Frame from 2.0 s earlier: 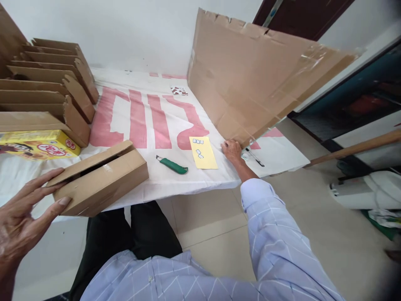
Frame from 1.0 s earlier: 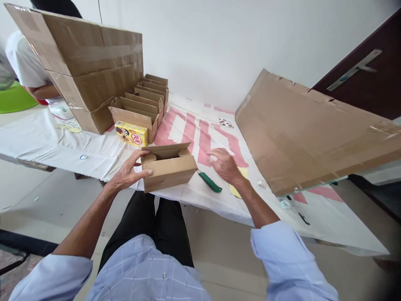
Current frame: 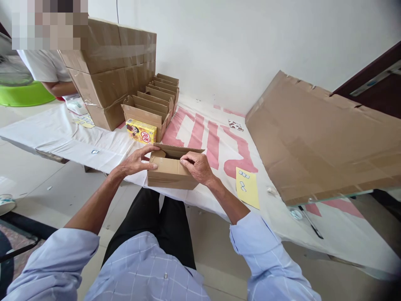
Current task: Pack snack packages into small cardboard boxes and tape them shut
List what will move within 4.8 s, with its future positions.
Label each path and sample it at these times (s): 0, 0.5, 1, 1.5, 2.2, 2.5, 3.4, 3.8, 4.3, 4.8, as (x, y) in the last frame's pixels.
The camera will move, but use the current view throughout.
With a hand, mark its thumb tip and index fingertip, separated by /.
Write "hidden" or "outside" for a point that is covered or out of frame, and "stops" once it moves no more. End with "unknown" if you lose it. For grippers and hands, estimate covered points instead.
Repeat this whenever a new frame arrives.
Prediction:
small brown cardboard box: (174, 168) (170, 168) (165, 166) (170, 165) (178, 169) (175, 174) (167, 172) (162, 175) (175, 179) (191, 176)
white Super Meal snack pouch: hidden hidden hidden (174, 172) (174, 172) (172, 176) (175, 168) (177, 167) (188, 162) (213, 150)
left hand: (158, 165)/(161, 151) (158, 166)/(161, 151) (158, 166)/(161, 152) (161, 165)/(161, 149) (160, 169)/(160, 147) (155, 177)/(151, 147) (161, 187)/(159, 149) (162, 186)/(160, 147) (165, 178)/(162, 142) (172, 169)/(171, 137)
right hand: (182, 159)/(180, 164) (182, 159)/(181, 163) (171, 153)/(168, 157) (185, 186)/(180, 191) (195, 179)/(199, 179) (186, 186)/(186, 176) (187, 168)/(186, 173) (189, 170)/(188, 174) unknown

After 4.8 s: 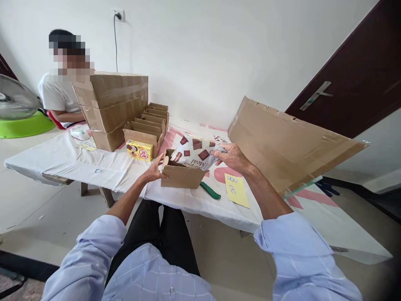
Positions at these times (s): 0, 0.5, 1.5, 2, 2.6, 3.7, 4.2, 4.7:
white Super Meal snack pouch: (195, 153) (192, 155) (146, 195) (144, 196) (140, 197) (140, 137) (139, 145) (140, 153)
left hand: (169, 178)/(165, 152) (165, 174)/(160, 154) (147, 207)/(144, 193) (129, 196)/(134, 181) (136, 196)/(133, 188) (130, 146)/(120, 124) (132, 152)/(126, 136) (134, 159)/(129, 145)
right hand: (206, 152)/(209, 155) (204, 154)/(207, 159) (160, 195)/(159, 194) (161, 194)/(165, 193) (148, 196)/(153, 197) (150, 144)/(156, 131) (148, 151)/(151, 141) (147, 157)/(150, 148)

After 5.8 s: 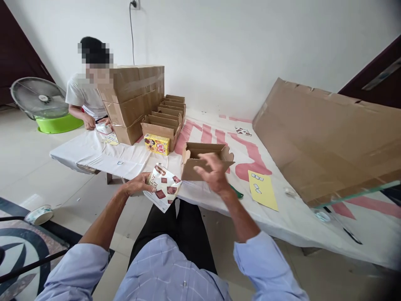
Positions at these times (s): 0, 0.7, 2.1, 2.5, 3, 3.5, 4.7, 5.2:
small brown cardboard box: (205, 161) (197, 156) (148, 144) (154, 147) (154, 142) (158, 133) (159, 127) (159, 127)
white Super Meal snack pouch: (162, 187) (195, 192) stops
left hand: (157, 191)/(160, 184) (190, 191)/(191, 187) (151, 162)/(147, 164) (155, 163)/(151, 164) (156, 160)/(151, 161) (162, 146)/(157, 148) (121, 162)/(119, 163) (120, 163)/(118, 165)
right hand: (194, 165)/(195, 155) (212, 159)/(215, 162) (155, 157)/(156, 157) (164, 155)/(161, 150) (172, 157)/(169, 143) (196, 169)/(194, 161) (209, 185)/(210, 183) (208, 189)/(211, 186)

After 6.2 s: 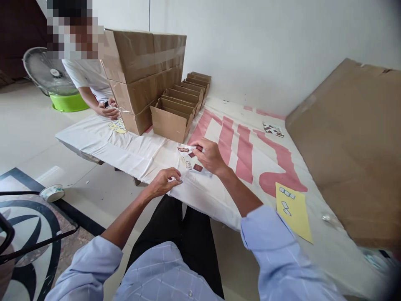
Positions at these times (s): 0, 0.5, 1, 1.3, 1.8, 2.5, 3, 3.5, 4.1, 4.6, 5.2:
white Super Meal snack pouch: (192, 160) (165, 138) stops
small blue-edged label sticker: (180, 178) (174, 147) (185, 161) (207, 187) (228, 205) (235, 215) (239, 217) (249, 224) (301, 231) (311, 207) (306, 203)
left hand: (180, 182)/(179, 184) (176, 151)/(174, 152) (187, 161)/(184, 163) (207, 185)/(199, 184) (222, 199)/(215, 200) (227, 208)/(221, 204) (229, 206)/(220, 206) (232, 213)/(224, 213) (229, 217)/(221, 215) (219, 208)/(213, 209) (218, 207)/(213, 210)
right hand: (193, 149)/(190, 150) (165, 124)/(159, 126) (197, 172)/(195, 169) (204, 191)/(204, 186) (224, 196)/(218, 200) (226, 205)/(220, 208) (229, 209)/(222, 209) (236, 215)/(226, 209) (279, 220)/(273, 218) (302, 207)/(299, 210) (302, 205)/(295, 205)

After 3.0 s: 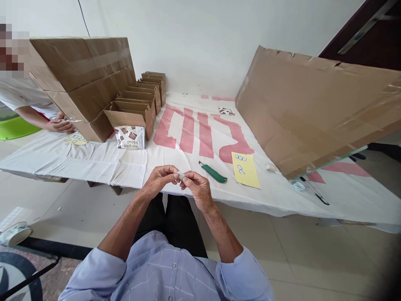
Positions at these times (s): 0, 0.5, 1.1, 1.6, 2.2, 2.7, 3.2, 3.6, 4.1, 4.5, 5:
small blue-edged label sticker: (180, 176) (186, 179) (233, 177) (252, 162) (251, 161) (248, 162) (250, 161) (249, 161) (252, 161) (245, 160) (245, 160)
left hand: (181, 174)/(178, 178) (186, 179)/(184, 183) (193, 186)/(188, 188) (186, 183)/(184, 186) stops
right hand: (182, 177)/(180, 180) (188, 180)/(184, 180) (229, 176)/(227, 177) (252, 164)/(250, 167) (252, 163)/(248, 165) (250, 163)/(246, 166) (252, 166)/(245, 163) (252, 167)/(245, 163) (253, 168)/(247, 160) (240, 177)/(237, 171) (244, 177)/(238, 170)

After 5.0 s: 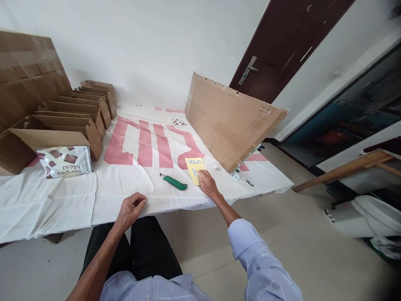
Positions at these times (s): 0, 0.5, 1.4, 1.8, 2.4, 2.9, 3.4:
left hand: (146, 199)/(145, 203) (136, 223)/(137, 224) (120, 246)/(122, 241) (81, 255)/(84, 250) (83, 267)/(84, 261) (150, 247)/(155, 238) (238, 264)/(229, 261)
right hand: (199, 177)/(194, 172) (141, 229)/(135, 231) (139, 235)/(135, 240) (150, 234)/(147, 236) (138, 280)/(137, 280) (132, 175)/(131, 180) (133, 162)/(132, 165)

